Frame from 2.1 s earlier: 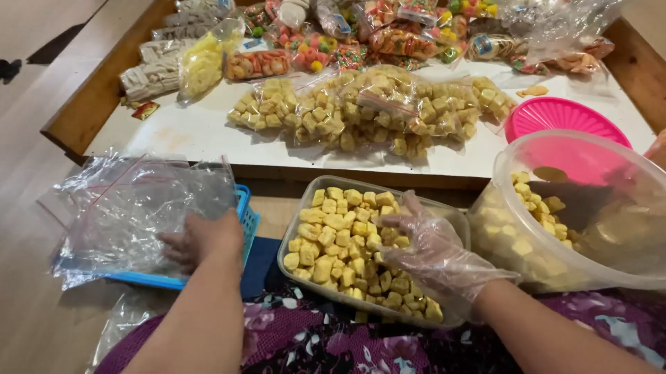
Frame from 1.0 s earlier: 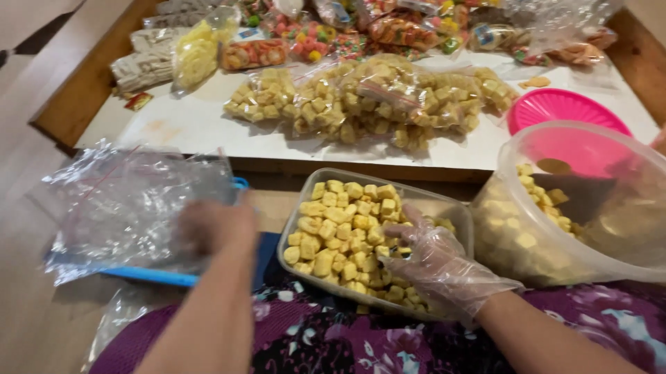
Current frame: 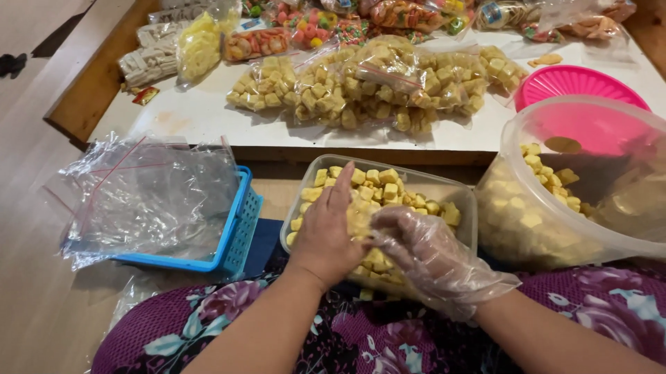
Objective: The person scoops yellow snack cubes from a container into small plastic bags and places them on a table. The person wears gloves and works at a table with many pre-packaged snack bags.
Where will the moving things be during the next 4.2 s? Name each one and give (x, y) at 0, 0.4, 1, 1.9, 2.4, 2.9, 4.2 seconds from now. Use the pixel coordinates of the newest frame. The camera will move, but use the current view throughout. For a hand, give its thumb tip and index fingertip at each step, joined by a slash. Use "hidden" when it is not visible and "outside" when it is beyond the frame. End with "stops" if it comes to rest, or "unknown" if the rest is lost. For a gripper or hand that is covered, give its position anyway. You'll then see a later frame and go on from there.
small clear zip bag: (363, 220) (371, 236) (381, 199) (391, 217) (379, 221) (392, 239) (399, 232)
left hand: (370, 242)/(348, 162) (371, 239)/(384, 187) (377, 236)/(358, 184) (362, 222)/(359, 222) (356, 223)/(349, 222) (384, 236)/(373, 237) (414, 259)/(389, 235)
right hand: (378, 238)/(370, 222) (372, 231)/(369, 221) (391, 221)/(392, 219) (413, 211)/(411, 209) (404, 221)/(399, 217) (393, 217)/(393, 212) (396, 217)/(391, 218)

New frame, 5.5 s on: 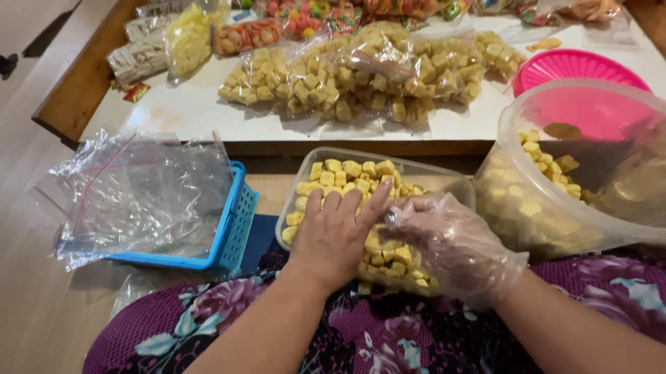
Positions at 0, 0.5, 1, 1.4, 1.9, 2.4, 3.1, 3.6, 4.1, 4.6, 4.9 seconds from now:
small clear zip bag: (381, 231) (373, 243) (365, 227) (361, 229) (373, 230) (377, 236) (381, 236) (379, 242) (377, 255) (374, 246) (381, 237)
left hand: (360, 234)/(386, 184) (376, 239)/(372, 240) (356, 228)/(354, 196) (350, 238)/(346, 219) (377, 256)/(371, 212) (377, 247)/(378, 223) (382, 243)/(381, 223) (380, 242)/(376, 198) (393, 263)/(398, 225) (368, 258)/(367, 246) (365, 254)/(374, 252)
right hand: (379, 217)/(381, 234) (368, 247)/(360, 256) (385, 284)/(386, 267) (392, 234)/(385, 214) (356, 242)/(374, 208) (390, 229)/(380, 219) (358, 238)/(378, 234) (367, 227)/(366, 236) (369, 262)/(371, 261) (370, 230)/(378, 246) (383, 210)/(381, 226)

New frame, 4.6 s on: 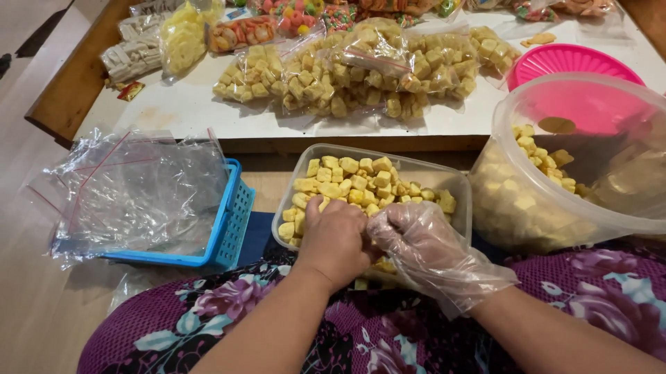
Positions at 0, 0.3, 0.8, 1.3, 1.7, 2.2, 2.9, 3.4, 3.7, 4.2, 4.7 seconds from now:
small clear zip bag: (370, 241) (377, 232) (380, 221) (374, 233) (375, 230) (361, 214) (371, 231) (370, 244) (372, 244) (374, 230) (375, 241)
left hand: (364, 253)/(364, 242) (361, 249)/(370, 247) (362, 235)/(358, 231) (369, 246)/(355, 233) (366, 242)/(355, 228) (355, 233)/(335, 219) (372, 250)/(353, 226) (382, 264)/(366, 234) (375, 239)/(367, 230) (368, 249)/(367, 214) (362, 248)/(361, 249)
right hand: (366, 225)/(374, 241) (378, 205)/(377, 221) (380, 211)/(387, 207) (386, 277)/(404, 257) (387, 269)/(393, 257) (389, 223)/(368, 192) (386, 235)/(356, 223) (367, 244)/(377, 241) (354, 245)/(364, 253) (358, 225)/(382, 246) (372, 216)/(379, 238)

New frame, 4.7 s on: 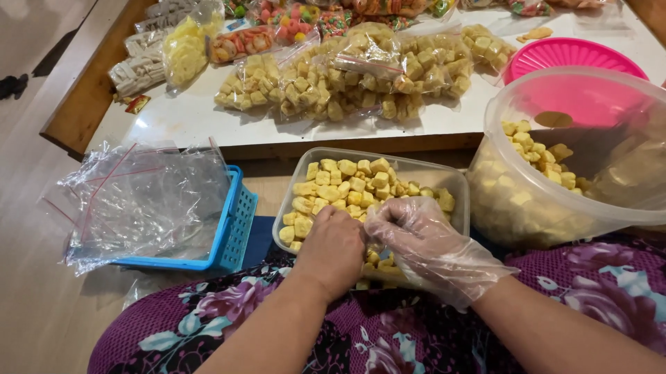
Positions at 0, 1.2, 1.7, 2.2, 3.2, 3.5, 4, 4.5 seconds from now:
left hand: (359, 249)/(359, 250) (363, 254)/(359, 232) (352, 253)/(353, 233) (349, 247)/(349, 239) (350, 251)/(350, 239) (350, 252)/(348, 239) (370, 249)/(353, 235) (370, 250)/(353, 236)
right hand: (364, 216)/(371, 237) (380, 253)/(377, 236) (383, 263)/(383, 234) (391, 270)/(391, 230) (390, 266)/(391, 253) (383, 238)/(389, 236) (374, 240)/(371, 225) (365, 231)/(361, 225)

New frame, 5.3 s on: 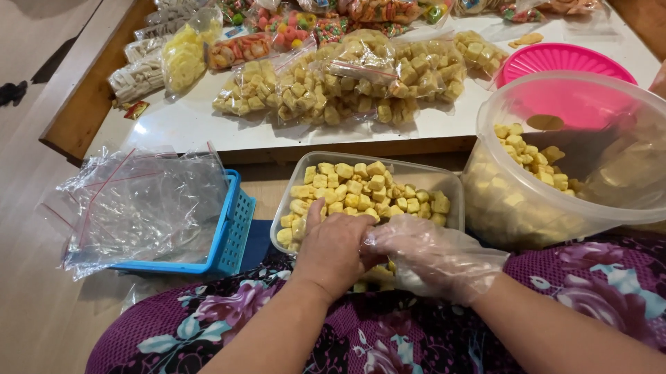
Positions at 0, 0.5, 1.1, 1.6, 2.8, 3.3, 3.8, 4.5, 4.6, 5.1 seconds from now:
small clear zip bag: (368, 247) (371, 244) (372, 240) (365, 224) (367, 224) (373, 240) (373, 234) (365, 243) (375, 248) (365, 244)
left hand: (384, 255)/(374, 222) (361, 259)/(364, 243) (372, 255)/(364, 243) (358, 236)/(356, 196) (358, 242)/(351, 208) (380, 260)/(374, 224) (374, 244)/(368, 219) (375, 242)/(372, 211) (388, 259)/(390, 214) (374, 259)/(373, 222)
right hand: (357, 240)/(363, 242) (368, 220)/(381, 241) (362, 204)/(364, 227) (362, 269)/(379, 221) (382, 203)/(380, 200) (373, 237)/(377, 237) (374, 226)/(382, 212) (334, 249)/(341, 263) (344, 240)/(355, 253) (366, 237)/(363, 236)

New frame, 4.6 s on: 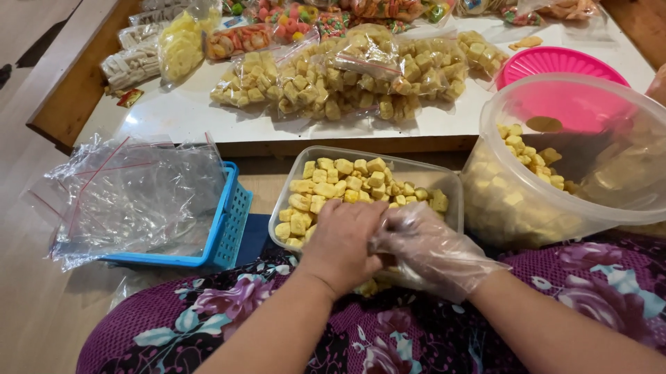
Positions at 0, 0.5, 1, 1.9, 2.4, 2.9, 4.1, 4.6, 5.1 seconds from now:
small clear zip bag: (377, 244) (366, 240) (370, 233) (350, 206) (356, 207) (353, 208) (382, 257) (370, 250) (358, 219)
rectangular clear container of yellow snack cubes: (366, 215) (366, 215) (366, 215) (370, 211) (369, 201) (370, 198) (368, 200) (368, 200) (369, 213)
left hand: (387, 255)/(391, 210) (374, 255)/(373, 218) (366, 240)/(365, 243) (343, 213)/(330, 233) (347, 218)/(334, 226) (348, 216)/(334, 221) (371, 266)/(368, 243) (367, 278)/(354, 238) (366, 228)/(347, 188)
right hand: (347, 235)/(356, 248) (368, 232)/(365, 232) (363, 221)/(359, 224) (336, 289)/(336, 264) (339, 281)/(362, 277) (379, 287)/(369, 290) (387, 240)/(391, 217) (382, 254)/(396, 252) (380, 248)/(393, 248)

